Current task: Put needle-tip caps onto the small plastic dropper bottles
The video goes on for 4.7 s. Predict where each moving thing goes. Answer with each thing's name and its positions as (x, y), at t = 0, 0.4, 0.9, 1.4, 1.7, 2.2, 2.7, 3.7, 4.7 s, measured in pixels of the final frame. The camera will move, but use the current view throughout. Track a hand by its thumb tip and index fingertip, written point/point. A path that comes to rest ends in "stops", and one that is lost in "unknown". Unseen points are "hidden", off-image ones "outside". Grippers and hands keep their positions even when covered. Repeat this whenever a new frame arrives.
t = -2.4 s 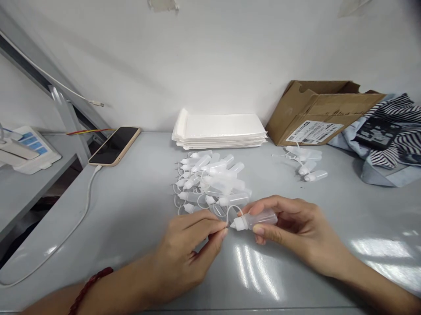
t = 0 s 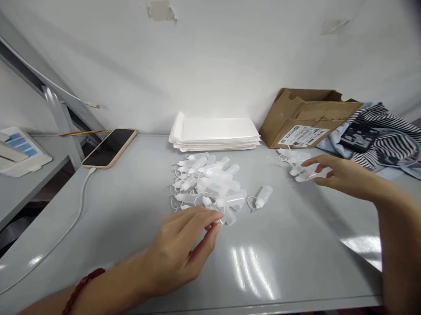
small translucent dropper bottle with tethered cap: (306, 176) (308, 177) (273, 192) (278, 190) hidden (266, 215) (252, 206) (251, 211) (250, 215)
left hand: (212, 226)/(224, 219) (212, 226)/(224, 219) (214, 225)/(227, 220) (214, 225)/(226, 220) (220, 236)/(232, 210) (223, 229)/(232, 215) (226, 232)/(226, 243) (223, 234)/(227, 244) (220, 230)/(226, 232)
right hand: (315, 174)/(303, 167) (305, 178)/(304, 178) (276, 194)/(273, 193) (273, 196)/(265, 188) (292, 197)/(280, 182) (275, 214)/(264, 207) (257, 206)/(251, 200) (253, 215)/(248, 209) (249, 220)/(243, 217)

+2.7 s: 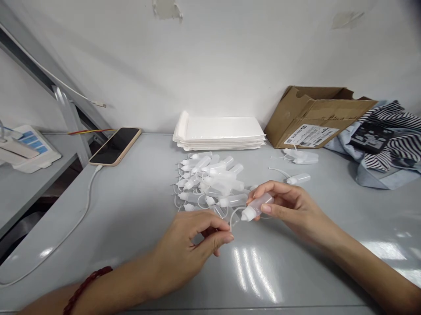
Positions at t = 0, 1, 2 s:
small translucent dropper bottle with tethered cap: (257, 207) (256, 212) (255, 217)
left hand: (229, 233)/(229, 244) (226, 234)/(230, 244) (222, 230)/(229, 233)
right hand: (261, 207)/(255, 201) (257, 216)/(252, 210) (253, 221)/(247, 217)

